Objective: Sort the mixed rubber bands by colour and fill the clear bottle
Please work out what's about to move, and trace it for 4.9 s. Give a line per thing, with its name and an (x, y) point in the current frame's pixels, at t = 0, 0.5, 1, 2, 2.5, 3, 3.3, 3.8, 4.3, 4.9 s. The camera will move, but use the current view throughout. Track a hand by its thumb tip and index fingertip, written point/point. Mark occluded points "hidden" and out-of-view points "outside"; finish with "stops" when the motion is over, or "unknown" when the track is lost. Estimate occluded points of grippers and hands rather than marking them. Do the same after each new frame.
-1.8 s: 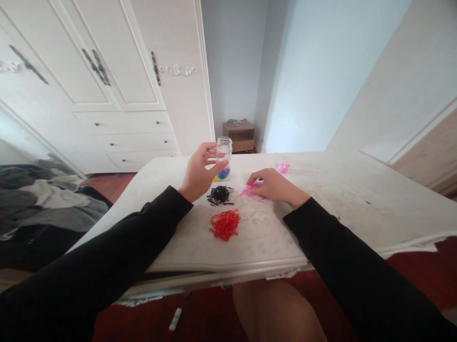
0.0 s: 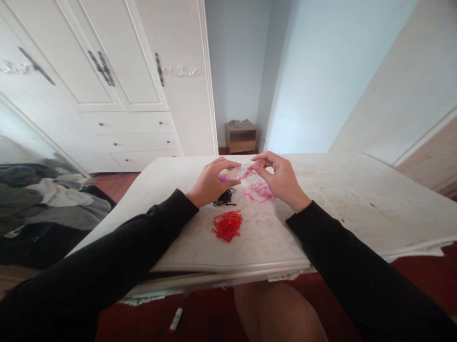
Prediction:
clear plastic bottle: (236, 173) (227, 159) (229, 160) (230, 161) (235, 173) (235, 174) (235, 174) (226, 159) (229, 161) (235, 175)
bunch of pink rubber bands: hidden (250, 192) (254, 190) (253, 190) (257, 171) (248, 173) (245, 176) hidden hidden hidden
bunch of pink rubber bands: hidden hidden hidden hidden (248, 190) (248, 190) (248, 190) (248, 190) (250, 182) (251, 171)
left hand: (240, 180)/(241, 168) (228, 160)/(223, 151) (232, 164)/(227, 151) (233, 165)/(229, 152) (237, 179)/(239, 167) (240, 182)/(241, 169) (241, 182)/(242, 169) (228, 160)/(223, 150) (233, 168)/(231, 155) (240, 182)/(241, 170)
right hand: (253, 165)/(253, 162) (249, 188)/(247, 181) (252, 184)/(253, 186) (257, 191)/(255, 193) (254, 170)/(261, 171) (251, 171)/(250, 172) (251, 171)/(252, 168) (253, 189)/(248, 180) (254, 183)/(249, 183) (250, 171)/(255, 170)

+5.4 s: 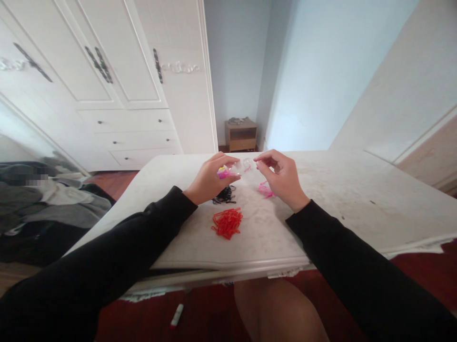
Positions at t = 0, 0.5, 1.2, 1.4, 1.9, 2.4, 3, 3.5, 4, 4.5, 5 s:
clear plastic bottle: (236, 169) (225, 156) (228, 158) (231, 163) (238, 173) (237, 171) (227, 157) (230, 159) stops
bunch of pink rubber bands: (266, 190) (266, 190) (268, 188) (267, 179) (258, 173) (246, 173) hidden hidden hidden hidden hidden
left hand: (239, 176)/(239, 164) (227, 158)/(221, 148) (231, 164)/(229, 151) (233, 170)/(234, 159) (238, 179)/(241, 170) (239, 178)/(241, 168) (228, 157)/(223, 149) (232, 162)/(228, 151) stops
right hand: (257, 163)/(255, 164) (269, 182)/(263, 178) (269, 189)/(269, 189) (263, 179)/(268, 175) (253, 173)/(262, 172) (254, 168)/(251, 163) (268, 188)/(268, 185) (267, 187)/(271, 191) (265, 180)/(266, 183) (264, 185)/(265, 188) (256, 191)/(256, 192)

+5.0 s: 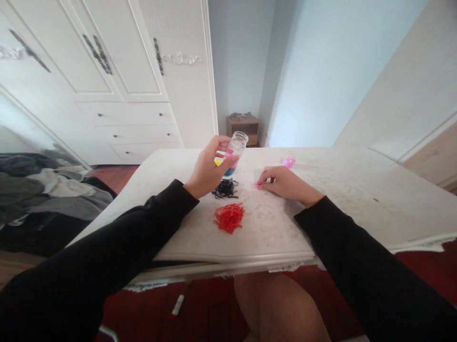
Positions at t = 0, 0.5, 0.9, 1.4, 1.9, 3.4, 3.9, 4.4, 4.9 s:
clear plastic bottle: (234, 154) (238, 162) (241, 168) (230, 152) (223, 150) (238, 168) (238, 172) stops
bunch of pink rubber bands: (258, 185) (270, 158) (257, 165) hidden hidden hidden hidden hidden hidden
bunch of red rubber bands: (229, 218) (229, 218) (229, 218) (229, 218) (229, 217) (261, 166) (257, 170) (253, 169) (252, 171)
left hand: (236, 158)/(233, 145) (240, 170)/(242, 159) (245, 175)/(247, 164) (232, 151)/(226, 143) (225, 148)/(220, 140) (242, 174)/(246, 163) (244, 179)/(250, 167) (243, 176)/(248, 164) (246, 177)/(252, 165)
right hand: (258, 186)/(258, 187) (265, 158)/(268, 161) (257, 165)/(256, 169) (262, 163)/(262, 168) (238, 227)/(226, 207) (256, 170)/(258, 168) (255, 171)/(260, 172) (256, 171)/(255, 172) (257, 169)/(260, 170)

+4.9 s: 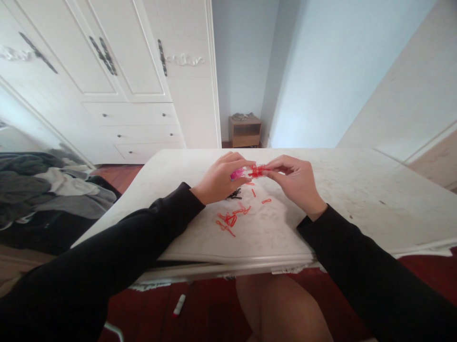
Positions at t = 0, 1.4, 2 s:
clear plastic bottle: (243, 173) (244, 172) (238, 152)
bunch of red rubber bands: (256, 172) (242, 172) (236, 155)
left hand: (249, 178)/(256, 166) (252, 177)/(256, 166) (241, 157)/(241, 143)
right hand: (261, 170)/(264, 171) (252, 191)/(249, 161) (259, 190)/(249, 186)

